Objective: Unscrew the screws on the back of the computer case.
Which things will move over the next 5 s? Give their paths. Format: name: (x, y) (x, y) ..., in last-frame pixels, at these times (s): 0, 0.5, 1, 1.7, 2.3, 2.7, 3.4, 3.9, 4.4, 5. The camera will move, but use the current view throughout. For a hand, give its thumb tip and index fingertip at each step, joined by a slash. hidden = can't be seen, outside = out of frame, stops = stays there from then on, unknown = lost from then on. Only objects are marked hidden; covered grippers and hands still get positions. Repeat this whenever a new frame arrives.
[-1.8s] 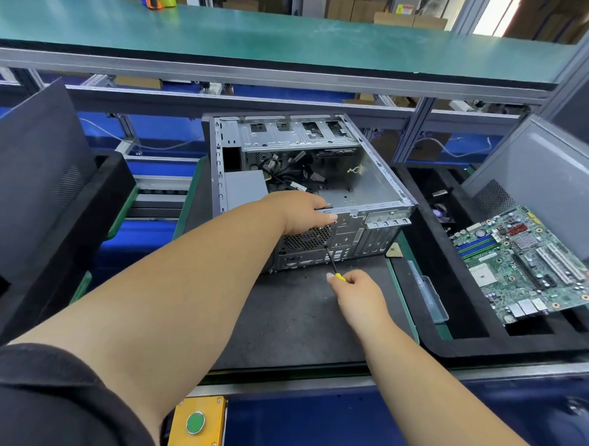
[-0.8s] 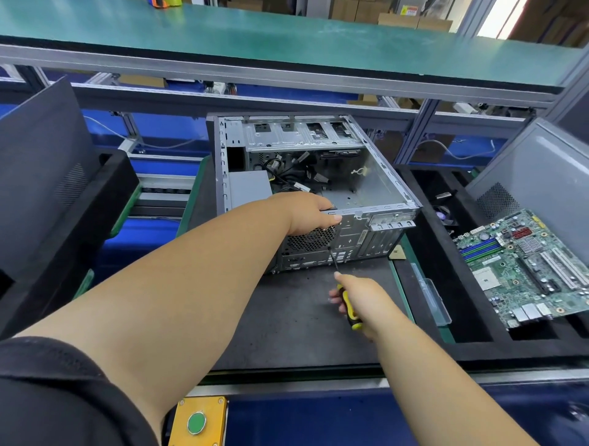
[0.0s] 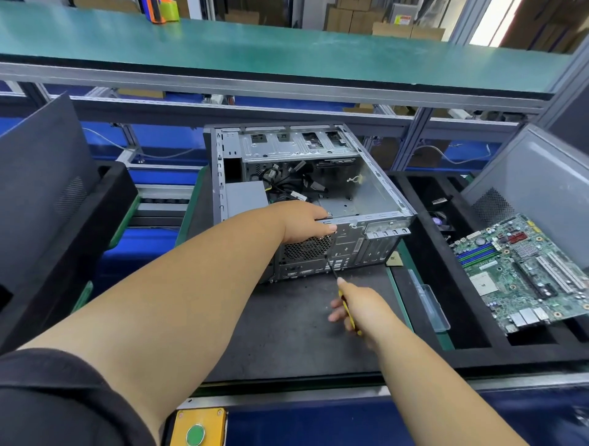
yellow and black screwdriver: (343, 300) (336, 281) (345, 302) (336, 279) (344, 299) (345, 290) (343, 303) (347, 292) (343, 305) (342, 304)
right hand: (339, 280)/(334, 306) (340, 287)/(338, 308) (336, 288)/(336, 304) (342, 284)/(335, 308) (341, 285)/(329, 301) (345, 285)/(350, 307) (338, 286)/(330, 302) (340, 291)/(354, 297) (336, 289)/(338, 305) (335, 291)/(338, 305)

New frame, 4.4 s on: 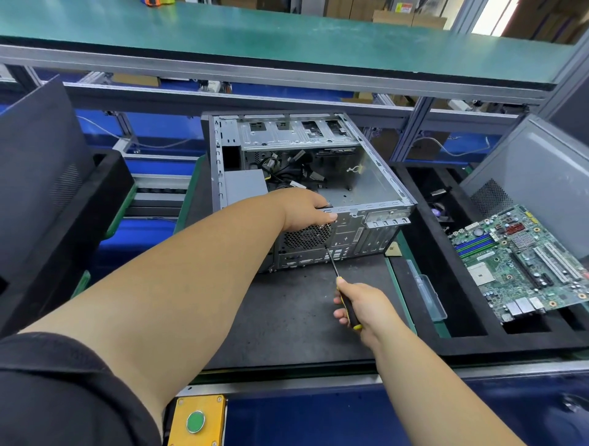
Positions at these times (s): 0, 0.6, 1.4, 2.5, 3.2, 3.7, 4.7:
yellow and black screwdriver: (342, 293) (341, 293) (354, 263) (353, 257) (441, 278) (453, 258) (318, 285)
left hand: (334, 213)/(324, 212) (334, 212)/(326, 213) (335, 213)/(325, 209) (334, 213)/(324, 207) (334, 201)/(324, 221) (325, 201)/(318, 215) (308, 219)/(305, 205)
right hand: (336, 278)/(338, 293) (334, 280)/(338, 293) (332, 255)/(325, 261) (328, 252)/(329, 255) (414, 272)/(415, 274) (430, 253)/(432, 260) (312, 291)/(308, 295)

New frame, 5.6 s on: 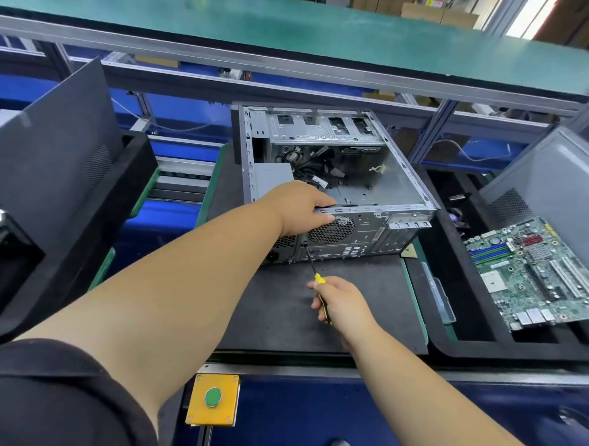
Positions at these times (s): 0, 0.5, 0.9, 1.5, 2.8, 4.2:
yellow and black screwdriver: (320, 285) (318, 289) (312, 291) (311, 289) (312, 291) (311, 274)
right hand: (313, 281)/(307, 287) (314, 277)/(300, 288) (306, 277)/(296, 290) (311, 280)/(294, 292) (309, 279)/(297, 291) (315, 276)/(304, 295)

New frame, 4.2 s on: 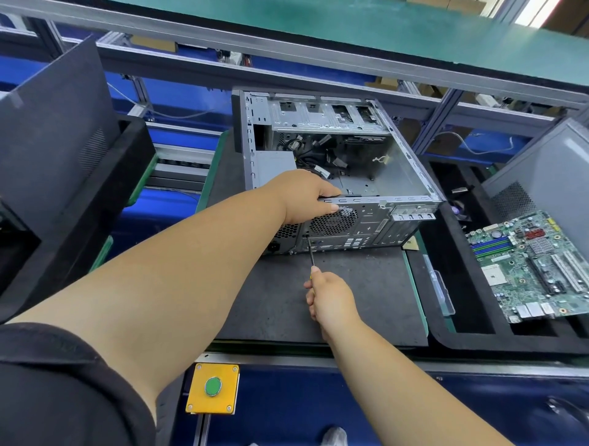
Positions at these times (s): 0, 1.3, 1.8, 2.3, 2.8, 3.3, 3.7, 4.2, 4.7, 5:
yellow and black screwdriver: (313, 265) (314, 282) (316, 282) (315, 283) (317, 282) (318, 282) (324, 274) (316, 283) stops
right hand: (316, 267)/(305, 286) (308, 271)/(301, 281) (314, 267)/(313, 283) (309, 272)/(306, 283) (317, 269)/(309, 286) (310, 276)/(310, 282) (320, 275)/(332, 281) (310, 277)/(307, 285) (320, 276)/(304, 287) (313, 272)/(313, 284)

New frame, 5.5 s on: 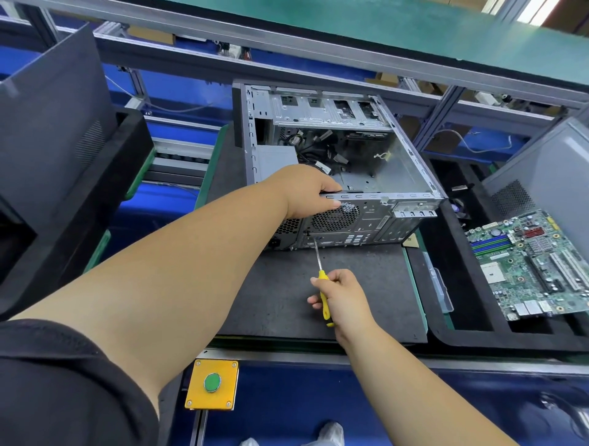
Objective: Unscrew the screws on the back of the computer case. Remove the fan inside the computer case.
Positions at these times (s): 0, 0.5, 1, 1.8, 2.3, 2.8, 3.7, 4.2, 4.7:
yellow and black screwdriver: (323, 280) (311, 263) (307, 258) (346, 278) (430, 280) (463, 283) (488, 135) (531, 144) (462, 190)
black cooling fan: hidden hidden hidden hidden hidden (354, 178) (448, 131) (498, 144) (454, 199)
left hand: (338, 200)/(339, 193) (338, 199)/(344, 189) (338, 199)/(343, 193) (339, 199)/(342, 193) (335, 185)/(338, 191) (339, 178)/(341, 185) (391, 109)/(412, 107) (421, 129)/(441, 136) (451, 148)/(458, 146)
right hand: (315, 279)/(325, 281) (309, 238)/(303, 241) (308, 236)/(301, 237) (336, 257)/(340, 259) (415, 262)/(416, 263) (448, 261)/(449, 268) (461, 124)/(458, 105) (503, 138)/(500, 156) (442, 199)/(461, 204)

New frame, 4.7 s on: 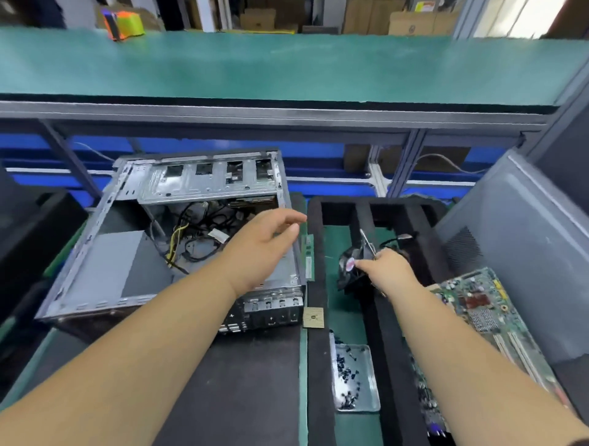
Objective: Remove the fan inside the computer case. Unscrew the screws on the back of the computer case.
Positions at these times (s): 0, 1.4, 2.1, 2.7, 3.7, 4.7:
yellow and black screwdriver: (374, 252) (279, 264) (155, 364) (159, 386) (154, 387) (147, 390)
black cooling fan: (354, 268) hidden (319, 317) stops
left hand: (296, 225)/(310, 219) (169, 295)/(186, 279) (106, 351)/(101, 290) (135, 349)/(119, 292) (142, 335)/(120, 292) (140, 336)/(121, 292)
right hand: (350, 264)/(374, 269) (274, 265)/(269, 244) (153, 364)/(149, 375) (159, 382)/(154, 390) (153, 379)/(147, 384) (140, 380)/(139, 380)

